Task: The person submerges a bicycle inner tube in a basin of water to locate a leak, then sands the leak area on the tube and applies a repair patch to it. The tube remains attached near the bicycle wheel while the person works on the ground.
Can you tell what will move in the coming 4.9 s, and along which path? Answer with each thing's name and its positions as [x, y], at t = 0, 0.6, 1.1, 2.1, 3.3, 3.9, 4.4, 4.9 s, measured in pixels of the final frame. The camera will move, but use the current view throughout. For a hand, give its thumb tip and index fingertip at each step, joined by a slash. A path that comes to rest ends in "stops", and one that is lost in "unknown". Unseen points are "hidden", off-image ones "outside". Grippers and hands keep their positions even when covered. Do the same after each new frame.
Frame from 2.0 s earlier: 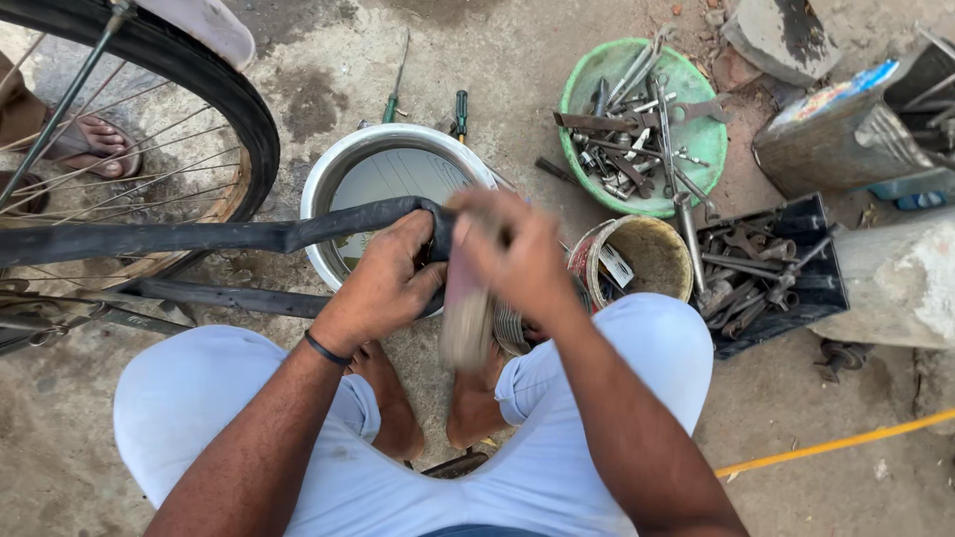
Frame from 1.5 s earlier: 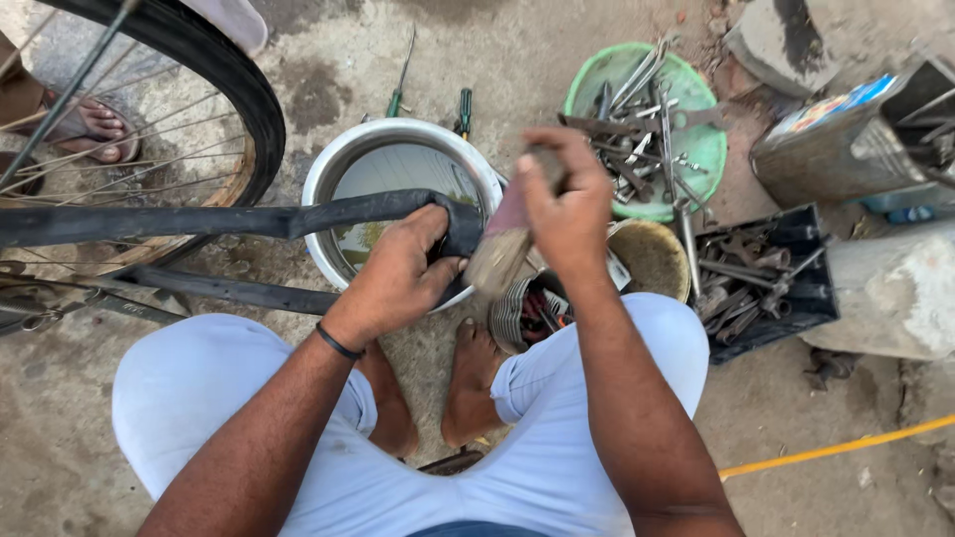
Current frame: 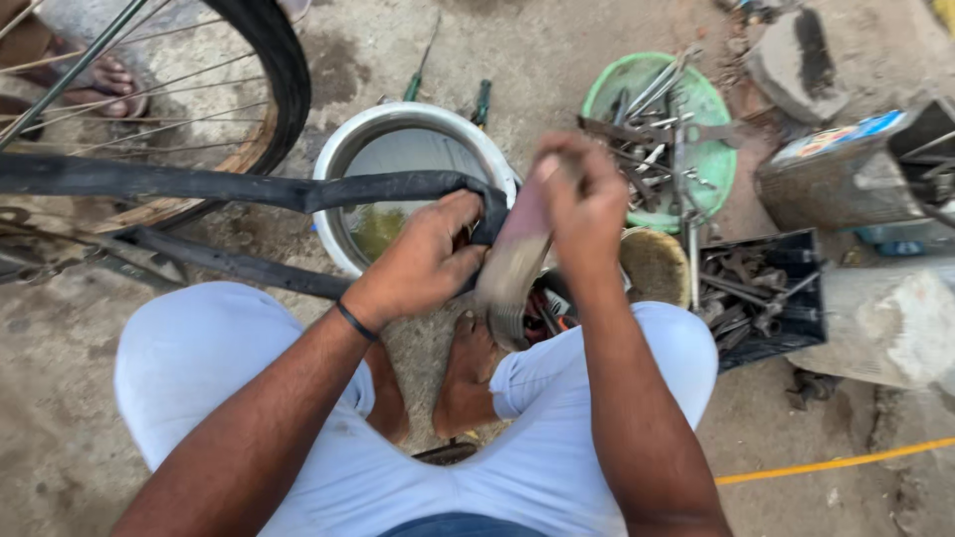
black bicycle inner tube: [391, 186] [392, 188] [390, 187] [406, 190] [416, 145] [424, 149] [411, 116] [426, 115]
wooden sanding block: [522, 251] [525, 280] [503, 283] [603, 209] hidden hidden hidden hidden
maroon sandpaper piece: [525, 213] [528, 253] [503, 253] [591, 201] [516, 217] [556, 181] [529, 177] [549, 146]
left hand: [483, 257]/[488, 222] [486, 255]/[486, 229] [483, 254]/[491, 222] [478, 269]/[486, 225] [491, 228]/[508, 192] [514, 234]/[520, 198] [506, 197]/[518, 151] [499, 202]/[505, 168]
right hand: [544, 179]/[544, 158] [545, 188]/[548, 164] [530, 193]/[532, 171] [609, 170]/[643, 136] [521, 206]/[536, 182] [557, 169]/[569, 161] [541, 152]/[554, 142] [547, 145]/[559, 133]

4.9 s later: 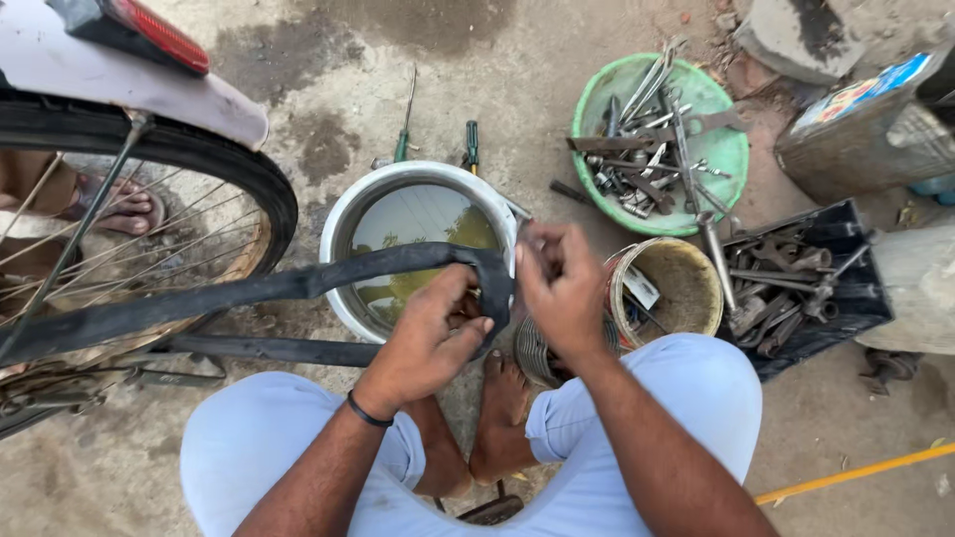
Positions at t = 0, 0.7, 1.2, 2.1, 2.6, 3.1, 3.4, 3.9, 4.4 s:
black bicycle inner tube: [395, 260] [392, 256] [400, 273] [402, 270] [394, 266] [400, 270] [403, 280] [407, 295] [391, 264]
maroon sandpaper piece: [525, 254] [496, 324] [516, 283] [524, 275] [506, 309] [509, 306] [511, 310] [523, 285] [495, 293]
left hand: [482, 327]/[482, 293] [486, 303]/[490, 283] [484, 306]/[491, 288] [488, 309]/[490, 289] [486, 309]/[484, 293] [478, 321]/[485, 305] [475, 324]/[488, 307] [485, 348]/[497, 313] [480, 328]/[493, 301]
right hand: [524, 254]/[534, 239] [508, 288]/[518, 272] [511, 279]/[520, 271] [517, 271]/[529, 264] [514, 276]/[525, 265] [513, 276]/[525, 260] [505, 279]/[516, 263] [506, 288]/[518, 272] [507, 290]/[519, 270]

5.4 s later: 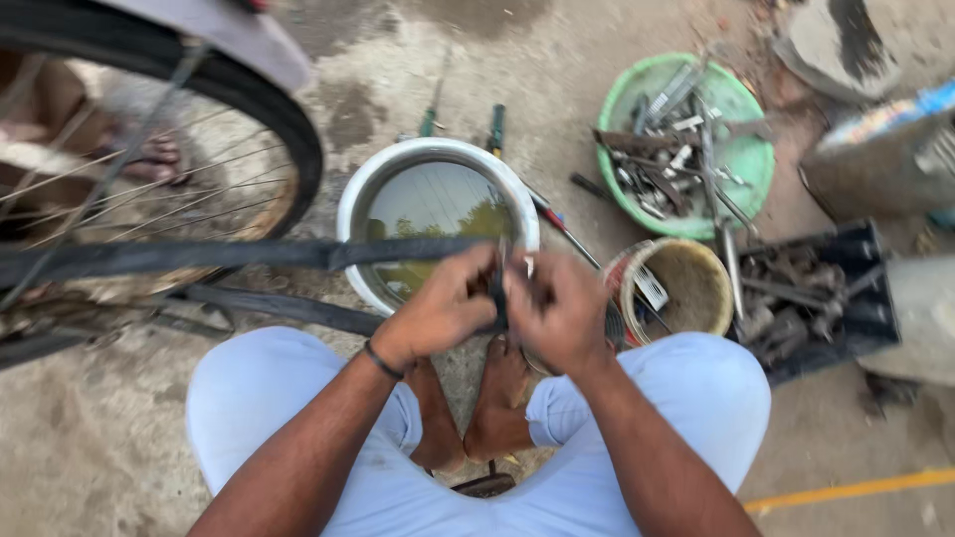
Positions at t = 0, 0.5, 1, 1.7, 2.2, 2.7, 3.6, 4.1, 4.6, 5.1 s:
black bicycle inner tube: [410, 249] [422, 235] [422, 250] [392, 246] [380, 248] [429, 220] [434, 218] [399, 216] [417, 218] [412, 217]
maroon sandpaper piece: [507, 276] [515, 281] [524, 264] [733, 254] [670, 294] [639, 313] hidden hidden hidden hidden
yellow and red glue tube: hidden hidden hidden hidden [621, 301] [621, 301] [677, 291] [809, 219] [522, 296] [532, 273]
left hand: [498, 310]/[517, 276] [491, 305]/[505, 278] [481, 314]/[502, 285] [447, 301]/[462, 268] [434, 279]/[443, 255] [461, 268]/[471, 242] [494, 272]/[510, 239] [476, 271]/[493, 232] [530, 275]/[514, 231] [527, 271]/[515, 225]
right hand: [516, 268]/[531, 250] [519, 260]/[533, 240] [517, 256]/[530, 238] [758, 226]/[788, 213] [580, 364]/[590, 365] [660, 299]/[663, 301] [676, 284]/[686, 286] [801, 207]/[794, 200] [548, 264]/[547, 262] [576, 218]/[580, 249]

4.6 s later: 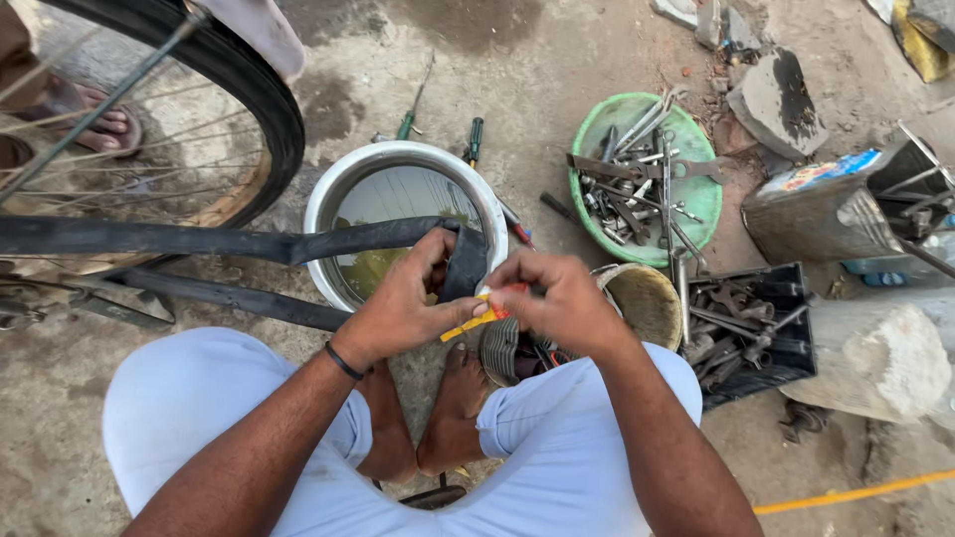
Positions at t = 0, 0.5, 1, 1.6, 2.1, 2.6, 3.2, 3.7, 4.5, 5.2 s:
black bicycle inner tube: [373, 236] [369, 234] [367, 239] [357, 238] [379, 254] [369, 250] [350, 233] [341, 237] [346, 240] [384, 240]
yellow and red glue tube: [473, 321] [484, 299] [477, 301] [593, 207] [538, 224] [544, 233] [458, 268] [448, 261] [464, 284] [611, 309]
small black glue cap: hidden [527, 268] [525, 269] hidden hidden hidden [555, 261] [518, 258] hidden hidden
left hand: [482, 302]/[470, 257] [479, 298]/[472, 252] [473, 299]/[466, 253] [469, 281]/[462, 252] [493, 307]/[494, 277] [481, 297]/[482, 264] [468, 270]/[454, 229] [453, 255]/[439, 223] [465, 278]/[453, 242] [469, 297]/[479, 260]
right hand: [501, 293]/[499, 289] [531, 251]/[532, 279] [537, 266]/[533, 252] [607, 222]/[616, 207] [533, 240]/[533, 229] [530, 250]/[547, 232] [547, 268]/[536, 251] [525, 267]/[518, 246] [523, 265]/[520, 258] [527, 277]/[529, 259]

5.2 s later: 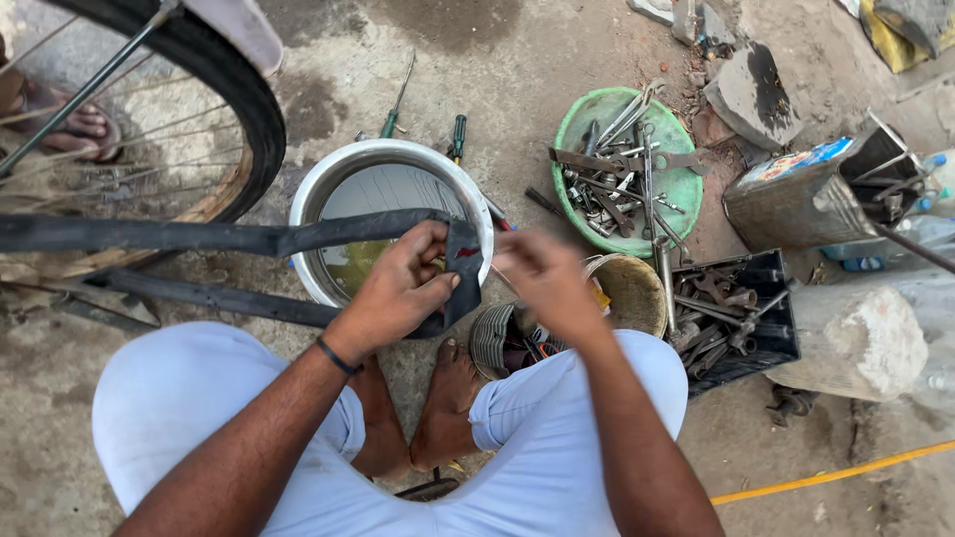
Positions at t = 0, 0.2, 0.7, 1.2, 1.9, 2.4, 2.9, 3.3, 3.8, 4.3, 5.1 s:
left hand: [452, 281]/[460, 244] [451, 290]/[461, 250] [449, 302]/[465, 255] [449, 314]/[470, 256] [458, 316]/[476, 250] [458, 316]/[478, 253] [454, 317]/[476, 250] [458, 314]/[476, 241] [456, 313]/[476, 243] [447, 307]/[463, 235] [416, 308]/[428, 238]
right hand: [508, 260]/[511, 243] [464, 264]/[464, 260] [462, 275]/[473, 263] [476, 263]/[486, 268] [465, 273]/[484, 263] [470, 265]/[486, 265] [473, 279]/[482, 266] [467, 259]/[487, 263] [474, 274]/[484, 259] [468, 281]/[471, 255] [571, 243]/[583, 220]

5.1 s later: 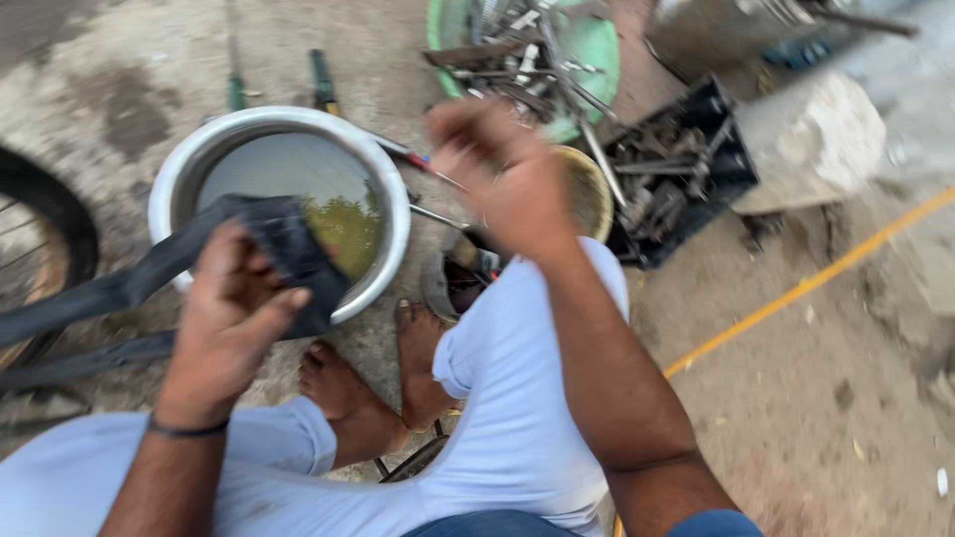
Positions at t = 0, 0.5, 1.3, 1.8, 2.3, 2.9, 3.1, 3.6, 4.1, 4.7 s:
black bicycle inner tube: [179, 251] [210, 219] [250, 190] [244, 190] [262, 186] [252, 204] [249, 198] [248, 179] [242, 192] [243, 175]
yellow and red glue tube: [536, 188] [536, 188] [536, 188] [536, 188] [536, 188] [536, 188] [536, 188] [511, 214] stops
blue repair patch sheet: hidden [523, 207] [505, 205] [513, 203] [559, 220] [535, 206] [535, 206] hidden hidden hidden
white printed patch packet: [536, 200] [536, 200] [536, 200] [536, 200] [536, 200] [536, 200] [536, 200] [517, 222] [515, 226] [514, 230]
small dirty plastic bucket: [575, 194] [575, 194] [575, 194] [575, 194] [575, 194] [575, 194] [575, 194] [545, 193] stops
left hand: [306, 301]/[281, 219] [298, 255]/[283, 188] [323, 248]/[313, 185] [323, 244]/[308, 185] [333, 241]/[330, 177] [324, 253]/[331, 196] [321, 254]/[333, 194] [325, 246]/[330, 187] [321, 252]/[327, 198] [328, 242]/[333, 187]
right hand: [442, 162]/[443, 129] [549, 233]/[566, 242] [501, 212]/[513, 215] [510, 207]/[515, 201] [584, 220]/[580, 212] [565, 220]/[569, 207] [543, 198]/[558, 177] [522, 233]/[521, 208] [514, 213]/[528, 207] [526, 203]/[525, 189]

